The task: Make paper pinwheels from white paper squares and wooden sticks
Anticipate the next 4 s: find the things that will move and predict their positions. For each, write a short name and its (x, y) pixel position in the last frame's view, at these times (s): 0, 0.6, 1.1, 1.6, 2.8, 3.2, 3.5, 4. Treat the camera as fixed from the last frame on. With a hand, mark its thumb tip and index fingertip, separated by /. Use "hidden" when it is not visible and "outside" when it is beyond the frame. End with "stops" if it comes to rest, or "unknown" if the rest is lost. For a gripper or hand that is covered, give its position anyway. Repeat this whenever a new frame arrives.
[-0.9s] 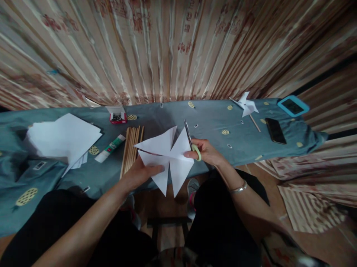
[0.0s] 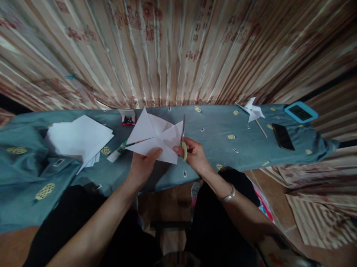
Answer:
white paper square with diagonal cuts: (157, 136) (145, 123) (149, 126) (149, 127) (149, 128) (153, 130) (153, 130) (157, 131)
scissors with pale green handles: (183, 142) (178, 165) (177, 164) stops
left hand: (164, 148)/(157, 139) (155, 137)/(146, 131) (159, 138)/(149, 128) (158, 138)/(150, 131) (157, 138)/(148, 129) (160, 141)/(153, 137) (159, 141)/(151, 133) (162, 143)/(155, 136)
right hand: (171, 150)/(174, 145) (172, 175)/(168, 171) (171, 172)/(169, 172) (171, 174)/(170, 171) stops

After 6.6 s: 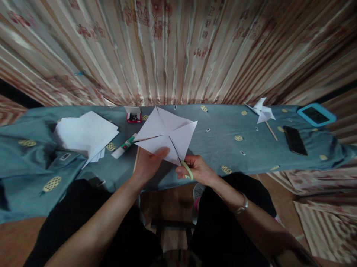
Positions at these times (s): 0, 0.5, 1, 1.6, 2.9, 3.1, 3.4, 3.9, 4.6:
white paper square with diagonal cuts: (167, 134) (166, 134) (179, 149) (176, 148) (176, 148) (176, 148) (176, 148) (176, 148) (179, 150)
scissors with pale green handles: (181, 162) (217, 154) (215, 145) stops
left hand: (169, 148)/(166, 141) (172, 146)/(165, 137) (172, 154)/(161, 133) (184, 167)/(184, 154) (184, 168)/(185, 154) (184, 168)/(184, 154) (184, 167)/(185, 152) (176, 163)/(177, 148) (172, 140)/(172, 125)
right hand: (174, 173)/(177, 172) (211, 161)/(214, 158) (217, 151)/(219, 146) (181, 146)/(173, 142) (181, 132)/(175, 129) (180, 131)/(175, 125) (191, 139)/(187, 130) (211, 162)/(206, 151) (219, 153)/(220, 146)

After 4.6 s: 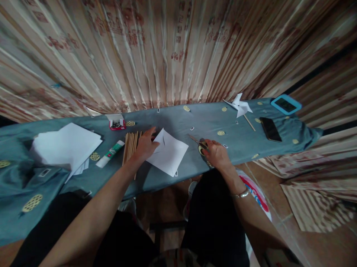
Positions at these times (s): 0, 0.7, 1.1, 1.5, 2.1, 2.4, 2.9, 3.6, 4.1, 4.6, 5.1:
white paper square with diagonal cuts: (167, 151) (159, 155) (159, 156) (159, 156) (158, 157) stops
scissors with pale green handles: (200, 145) (175, 138) (167, 152) (166, 151) stops
left hand: (158, 143)/(157, 128) (155, 139)/(153, 139) (155, 143)/(153, 140) (157, 144)/(155, 140) (156, 144)/(153, 141) (156, 144)/(155, 141) stops
right hand: (204, 150)/(204, 143) (174, 145)/(172, 140) (167, 160)/(166, 146) (167, 159)/(166, 146) (164, 160)/(164, 145) stops

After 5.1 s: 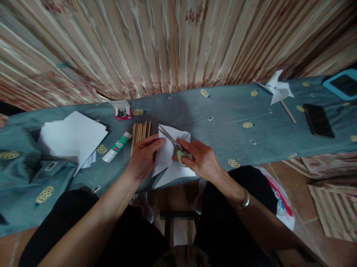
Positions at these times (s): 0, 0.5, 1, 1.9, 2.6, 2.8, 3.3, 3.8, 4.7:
white paper square with diagonal cuts: (171, 156) (172, 156) (172, 156) (171, 149) (178, 152) stops
scissors with pale green handles: (177, 146) (177, 146) (177, 146) (218, 123) (222, 126) (220, 128) (221, 131) (220, 134) (220, 134)
left hand: (169, 140)/(167, 137) (170, 140)/(168, 137) (171, 142)/(169, 139) (162, 136)/(160, 128) (173, 155)/(178, 144) (177, 161)/(180, 149) (182, 178)/(183, 160) (184, 181)/(183, 162) (179, 192)/(178, 191)
right hand: (177, 156)/(177, 141) (177, 155)/(176, 141) (177, 155)/(177, 141) (217, 128)/(223, 118) (223, 132)/(229, 124) (222, 133)/(226, 130) (224, 134)/(228, 133) (168, 149)/(166, 137) (167, 149)/(169, 132)

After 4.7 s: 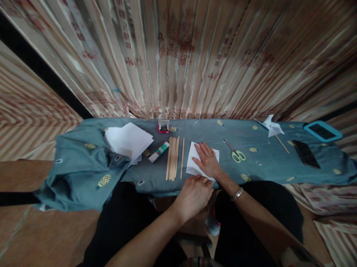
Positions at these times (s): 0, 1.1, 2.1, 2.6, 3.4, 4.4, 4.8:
green and white glue stick: (161, 151) (161, 151) (161, 151) (161, 151) (171, 148) (227, 150) (227, 148)
white glue stick cap: (153, 157) (153, 157) (153, 157) (153, 157) (162, 150) (160, 154) (167, 154)
right hand: (194, 158)/(195, 146) (159, 165)/(160, 169) (164, 127)/(163, 128) (163, 127)/(163, 129) (174, 151)/(170, 148) (229, 155)/(227, 149) (229, 146)/(226, 148)

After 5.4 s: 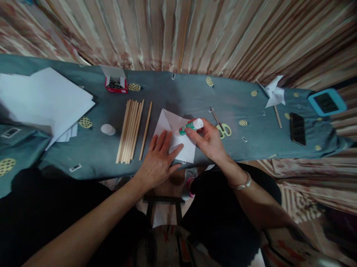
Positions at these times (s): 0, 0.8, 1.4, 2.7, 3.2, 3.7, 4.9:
green and white glue stick: (190, 127) (188, 127) (186, 126) (183, 130) (184, 132) (186, 133) (189, 130)
right hand: (186, 130)/(188, 127) (180, 132)/(185, 127) (177, 132)/(183, 127) (176, 136)/(178, 131) (176, 139)/(178, 133) (178, 140)/(181, 134) (181, 137)/(185, 131)

